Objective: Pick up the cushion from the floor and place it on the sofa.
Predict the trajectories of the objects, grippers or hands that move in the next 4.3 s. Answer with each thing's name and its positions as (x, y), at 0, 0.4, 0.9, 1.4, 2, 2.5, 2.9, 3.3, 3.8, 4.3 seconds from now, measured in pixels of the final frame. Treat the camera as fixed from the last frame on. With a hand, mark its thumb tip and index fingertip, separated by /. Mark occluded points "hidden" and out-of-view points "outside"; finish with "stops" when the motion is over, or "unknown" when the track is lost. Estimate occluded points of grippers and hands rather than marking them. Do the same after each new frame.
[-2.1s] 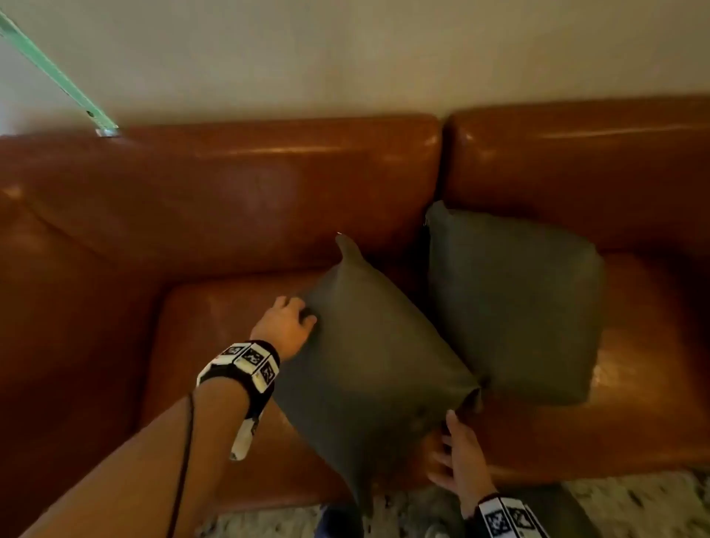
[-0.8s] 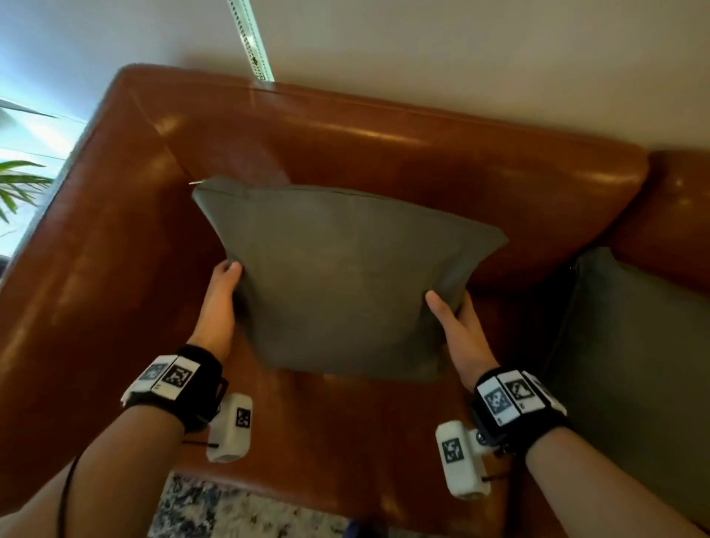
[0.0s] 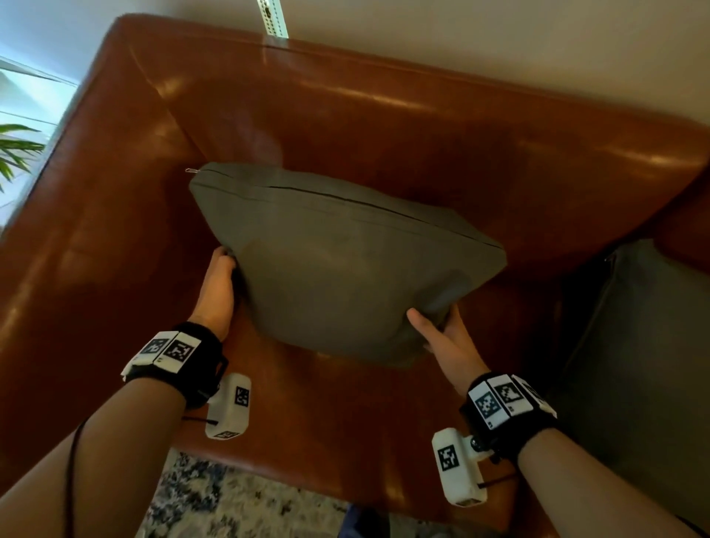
olive-grey cushion: (338, 266) (332, 266) (320, 266) stops
olive-grey cushion: (643, 372) (643, 372) (643, 372) (643, 372) (660, 379) (672, 368) (680, 330) (635, 323) (628, 332) (628, 332)
left hand: (236, 253)/(245, 242) (248, 295)/(248, 294) (499, 478)/(502, 491) (627, 457)/(620, 480) (600, 430)/(571, 435) (641, 420)/(588, 399) (677, 360)/(623, 324) (655, 332)/(586, 295) (577, 399)/(531, 355) outside
right hand: (411, 311)/(429, 281) (422, 332)/(446, 303) (660, 534)/(634, 521) outside outside outside outside outside outside outside

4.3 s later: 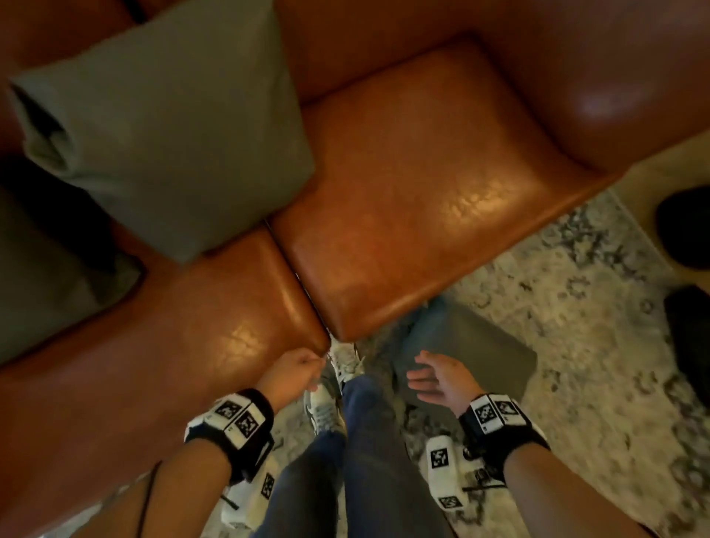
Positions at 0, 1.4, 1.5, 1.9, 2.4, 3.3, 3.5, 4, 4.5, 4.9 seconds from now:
olive-grey cushion: (466, 361) (465, 370) (462, 368) (471, 370) (561, 431) (608, 246) (581, 172) (522, 22) outside outside
left hand: (322, 361)/(326, 369) (449, 338)/(422, 336) (443, 333)/(421, 334) (453, 336)/(441, 340) (532, 360)/(522, 371) (482, 169)/(475, 191) (452, 91)/(448, 123) outside outside outside
right hand: (419, 354)/(413, 364) (528, 400)/(524, 408) (526, 394)/(524, 404) (534, 393)/(514, 394) (696, 470)/(653, 459) outside outside outside outside outside

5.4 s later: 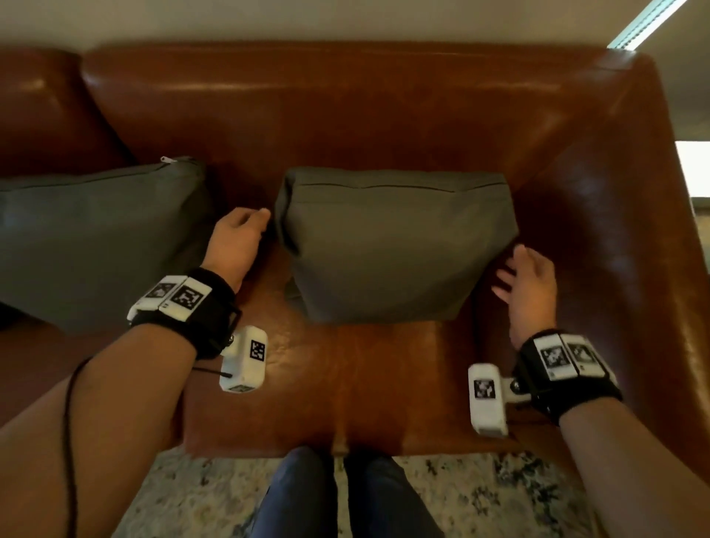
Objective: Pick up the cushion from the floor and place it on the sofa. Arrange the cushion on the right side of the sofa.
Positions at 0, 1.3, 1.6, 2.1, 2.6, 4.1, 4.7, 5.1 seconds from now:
olive-grey cushion: (394, 244) (374, 241) (372, 241) (365, 247) (369, 256) (364, 243) (356, 246) (364, 255)
left hand: (266, 209)/(273, 217) (268, 225)/(273, 217) (257, 218)/(264, 219) (260, 227)/(264, 224) (263, 227)/(267, 226) (268, 210)/(273, 193) (253, 217)/(262, 212) (250, 229)/(256, 223)
right hand: (519, 251)/(520, 250) (293, 221)/(300, 186) (299, 219)/(305, 189) (268, 198)/(273, 185) (291, 211)/(288, 211) (289, 234)/(291, 224) (266, 208)/(274, 213) (276, 209)/(280, 204)

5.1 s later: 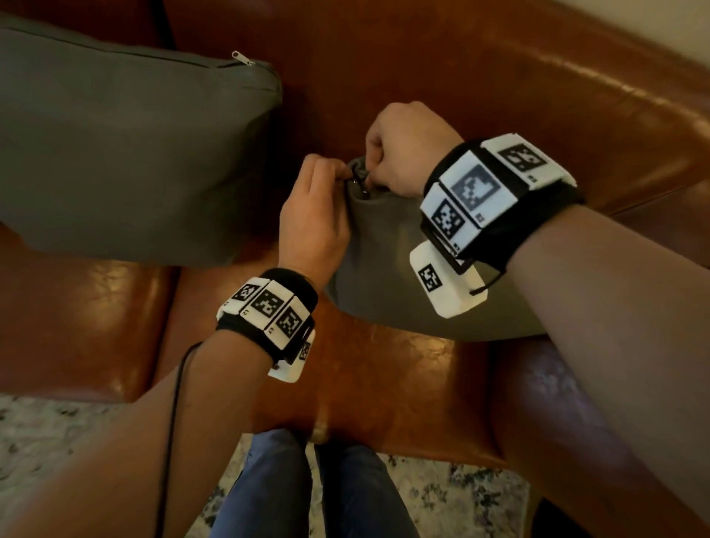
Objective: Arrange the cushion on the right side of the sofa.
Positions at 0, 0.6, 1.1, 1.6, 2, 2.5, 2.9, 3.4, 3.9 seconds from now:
olive-grey cushion: (466, 255) (462, 252) (473, 249) (478, 253) (494, 248) (507, 277) (511, 279) (518, 285) (543, 288)
left hand: (337, 185)/(344, 179) (353, 184)/(357, 192) (363, 164)/(374, 169) (398, 162)/(349, 120) (640, 280)/(632, 248) (612, 276)/(606, 243) (601, 254)/(625, 220) (615, 230)/(613, 238) (658, 269)/(638, 251)
right hand: (370, 169)/(374, 163) (366, 129)/(372, 142) (418, 199)/(412, 174) (559, 261)/(580, 233) (615, 287)/(594, 269) (596, 263)/(591, 257) (624, 243)/(616, 240) (616, 265)/(631, 260) (638, 258)/(637, 270)

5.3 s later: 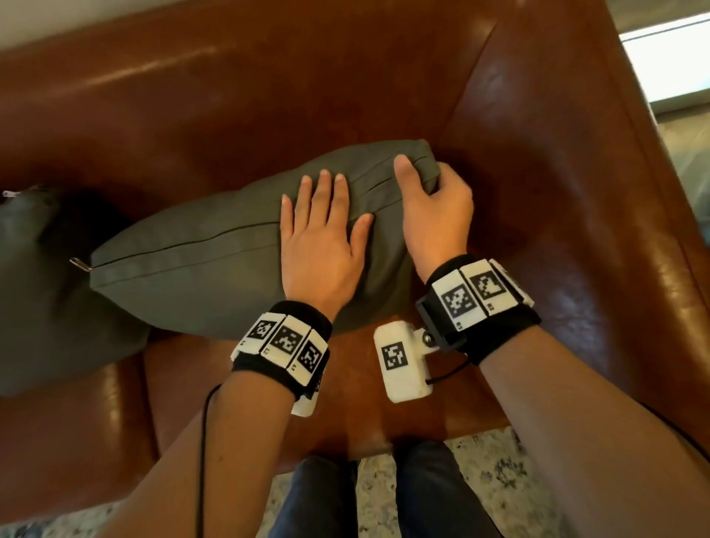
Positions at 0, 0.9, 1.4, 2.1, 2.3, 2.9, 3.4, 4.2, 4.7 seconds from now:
olive-grey cushion: (272, 246) (251, 254) (307, 263) (192, 251) (188, 244) (299, 231) (278, 263) (276, 261) (256, 259)
left hand: (364, 212)/(338, 177) (338, 211)/(316, 152) (172, 228)/(167, 174) (308, 270)/(311, 199) (289, 241)/(279, 182) (157, 245)/(159, 224) (192, 277)/(192, 264) (189, 257)/(210, 241) (189, 255)/(208, 235)
right hand: (403, 158)/(401, 183) (426, 266)/(423, 281) (428, 259)/(419, 264) (352, 216)/(329, 240) (412, 254)/(416, 248) (427, 206)/(405, 215) (242, 212)/(249, 172) (220, 207)/(228, 191) (223, 171)/(235, 184)

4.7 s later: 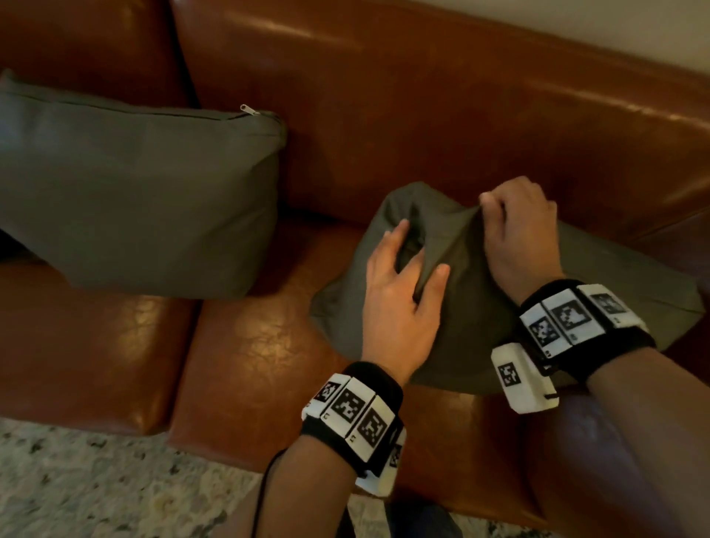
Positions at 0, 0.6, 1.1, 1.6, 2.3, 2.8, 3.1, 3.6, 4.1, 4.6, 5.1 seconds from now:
olive-grey cushion: (483, 294) (459, 264) (459, 261) (444, 273) (442, 281) (443, 283) (441, 285) (441, 287) (443, 284) (453, 275) (471, 276)
left hand: (441, 265)/(434, 246) (423, 253)/(434, 245) (357, 231)/(355, 223) (342, 230)/(353, 227) (372, 235)/(358, 230) (332, 233)/(327, 238) (342, 225)/(326, 229) (316, 235)/(315, 237) (322, 229)/(322, 235) (301, 206)/(314, 212) (523, 265)/(514, 216)
right hand: (485, 195)/(485, 211) (456, 179)/(455, 193) (423, 186)/(433, 199) (330, 216)/(372, 204) (379, 218)/(382, 229) (375, 219)/(378, 227) (366, 223)/(369, 232) (332, 217)/(317, 191) (318, 197)/(317, 181) (434, 233)/(443, 201) (553, 262)/(573, 228)

